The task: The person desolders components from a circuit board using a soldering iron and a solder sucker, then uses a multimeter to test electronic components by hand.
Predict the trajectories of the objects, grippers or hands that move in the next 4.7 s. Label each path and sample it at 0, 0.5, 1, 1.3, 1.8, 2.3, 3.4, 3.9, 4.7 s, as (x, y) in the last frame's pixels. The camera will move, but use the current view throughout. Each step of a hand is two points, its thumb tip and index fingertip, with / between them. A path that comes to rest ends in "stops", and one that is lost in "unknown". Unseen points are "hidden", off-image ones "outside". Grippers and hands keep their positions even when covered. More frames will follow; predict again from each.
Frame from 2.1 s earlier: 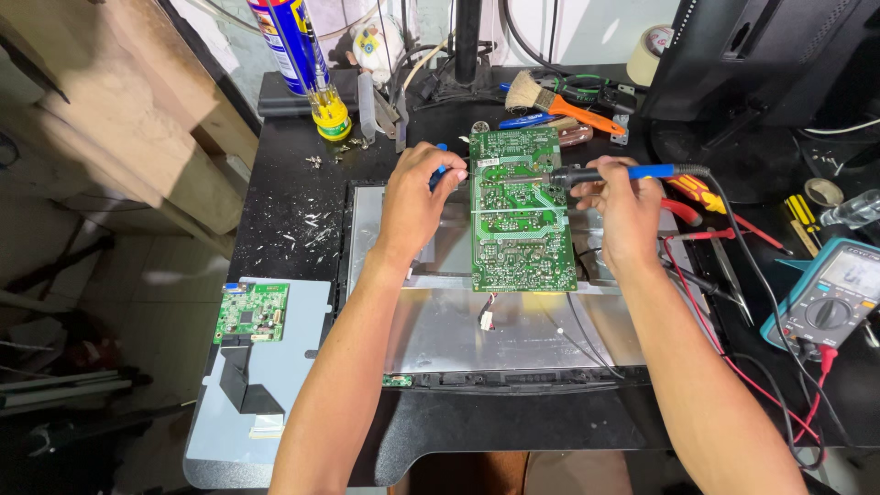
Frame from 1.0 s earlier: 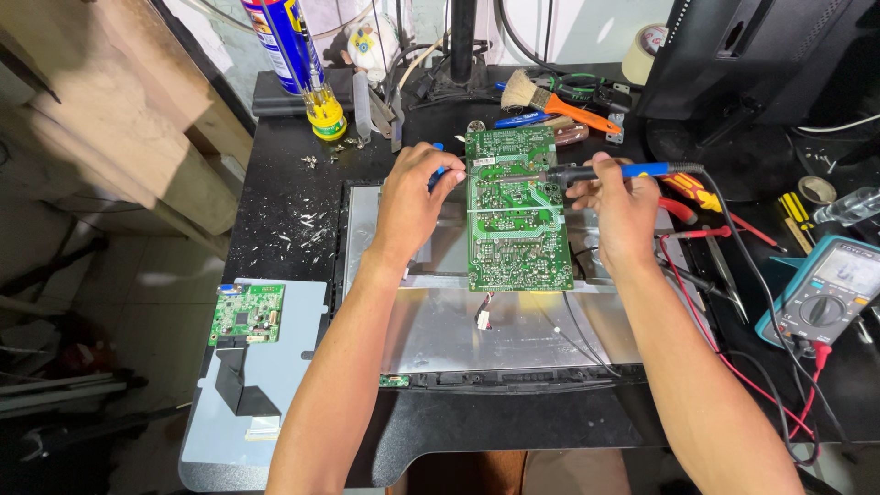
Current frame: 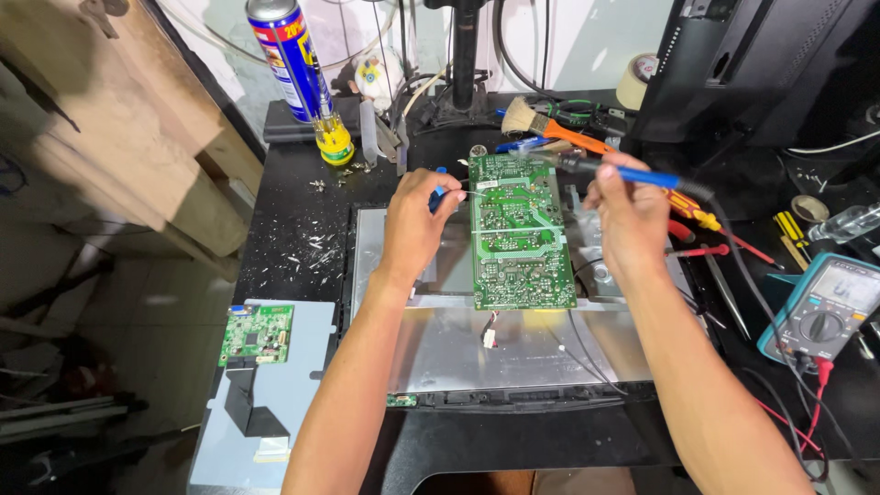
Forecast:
blue-handled soldering iron: (602, 169) (593, 146) (581, 160) (582, 159) (579, 162) (576, 167) stops
right hand: (607, 167)/(605, 159) (614, 127)/(596, 138) (597, 138)/(580, 151) (595, 138)/(577, 152) (592, 139)/(574, 149) (589, 145)/(574, 152) stops

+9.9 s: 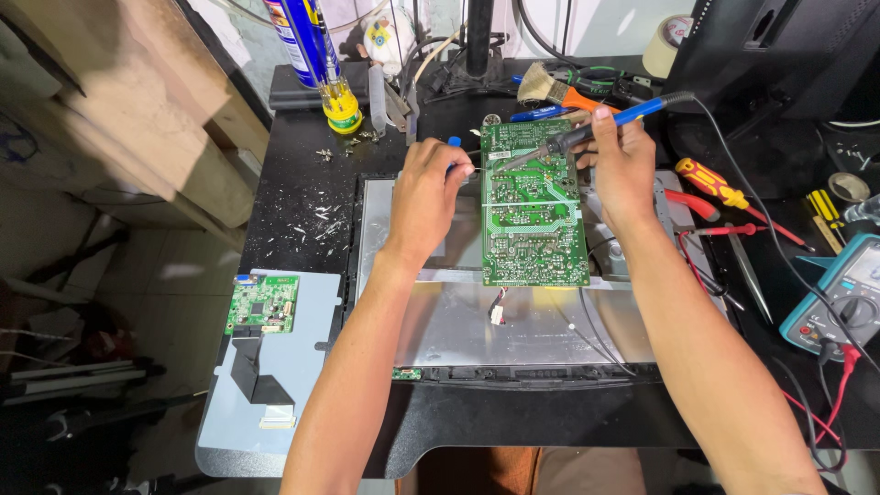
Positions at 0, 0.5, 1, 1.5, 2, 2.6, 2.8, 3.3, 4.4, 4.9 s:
blue-handled soldering iron: (588, 132) (588, 132) (585, 134) (586, 132) (587, 131) (595, 126) (597, 123) (597, 124) (612, 132) (606, 138)
blue spool of solder wire: hidden (447, 176) (449, 180) (452, 180) (452, 179) (426, 168) (389, 157) (396, 180) (401, 172) (401, 172)
blue and silver solder sucker: (454, 142) (454, 142) (454, 142) (454, 142) (454, 142) (454, 142) (454, 142) (454, 142) (439, 168) (415, 148)
left hand: (468, 170)/(463, 163) (468, 169)/(464, 155) (466, 182)/(465, 167) (468, 180)/(465, 167) (469, 180)/(468, 166) (443, 168)/(442, 147) (407, 170)/(395, 130) (406, 191)/(400, 155) (443, 182)/(432, 173) (403, 140)/(431, 133)
right hand: (602, 108)/(585, 120) (600, 110)/(584, 120) (597, 110)/(581, 122) (597, 110)/(581, 124) (598, 111)/(579, 124) (612, 102)/(593, 115) (616, 102)/(599, 113) (617, 102)/(600, 112) (631, 107)/(618, 120) (623, 116)/(609, 123)

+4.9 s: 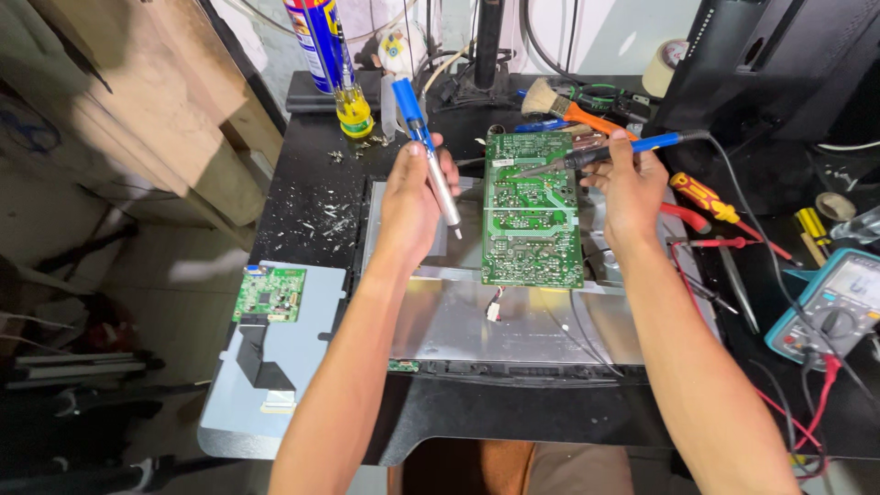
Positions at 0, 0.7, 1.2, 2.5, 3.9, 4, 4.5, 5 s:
blue-handled soldering iron: (604, 153) (601, 163) (598, 165) (595, 169) (595, 169) (595, 169) (613, 162) (629, 156)
blue and silver solder sucker: (428, 151) (462, 125) (441, 132) (447, 129) (450, 128) (450, 129) (473, 127) (440, 128)
left hand: (415, 145)/(441, 140) (446, 105)/(466, 89) (409, 107)/(432, 98) (433, 110)/(443, 100) (439, 110)/(449, 100) (440, 110)/(450, 100) (473, 114)/(480, 107) (371, 96)/(431, 114)
right hand: (620, 132)/(607, 139) (613, 147)/(604, 155) (610, 148)/(601, 159) (607, 150)/(599, 164) (607, 150)/(599, 165) (607, 151)/(599, 166) (629, 145)/(620, 157) (647, 140)/(640, 148)

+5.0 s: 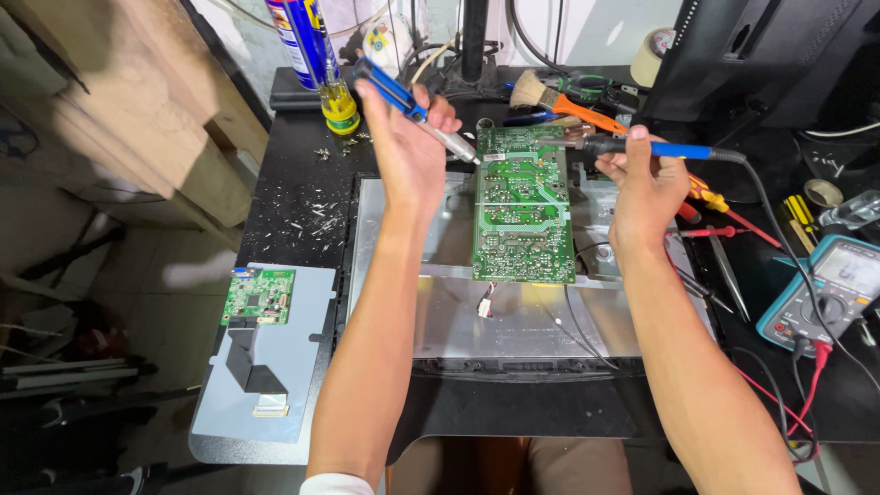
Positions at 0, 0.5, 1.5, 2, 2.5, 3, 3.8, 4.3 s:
blue-handled soldering iron: (622, 146) (603, 146) (614, 145) (593, 156) stops
blue and silver solder sucker: (425, 121) (345, 124) (285, 129) (395, 112) (418, 122) (429, 124) (441, 126) (454, 125)
left hand: (353, 89)/(418, 107) (261, 82)/(336, 118) (266, 102)/(297, 118) (377, 95)/(386, 87) (403, 106)/(405, 97) (420, 110)/(426, 103) (440, 114)/(439, 100) (459, 120)/(459, 108)
right hand: (640, 129)/(632, 137) (620, 130)/(616, 136) (629, 129)/(626, 135) (604, 140)/(600, 145) (603, 139)/(595, 151) stops

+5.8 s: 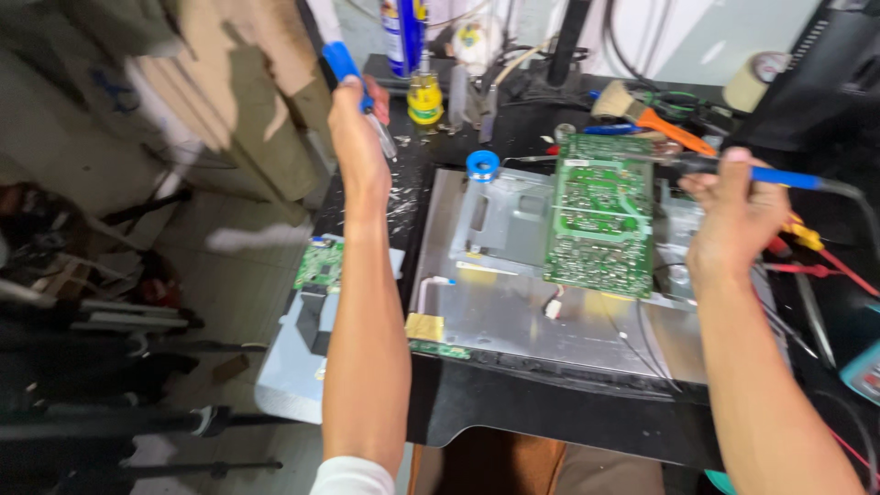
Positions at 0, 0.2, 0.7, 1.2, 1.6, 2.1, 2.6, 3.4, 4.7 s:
blue-handled soldering iron: (712, 166) (687, 169) (684, 168) (680, 168) (678, 165) (676, 166) (674, 165) stops
blue and silver solder sucker: (364, 104) (396, 87) (512, 120) (516, 125) stops
left hand: (350, 79)/(372, 87) (394, 71)/(390, 57) (514, 108)/(502, 84) (515, 113)/(509, 90) (516, 115)/(512, 93) (518, 115)/(513, 92) (515, 116)/(513, 92) (511, 114)/(507, 92) (518, 117)/(513, 93)
right hand: (740, 149)/(729, 162) (710, 154)/(701, 161) (702, 150)/(684, 154) (699, 149)/(677, 152) (696, 147)/(675, 154) (694, 146)/(674, 152) (691, 145)/(668, 151) stops

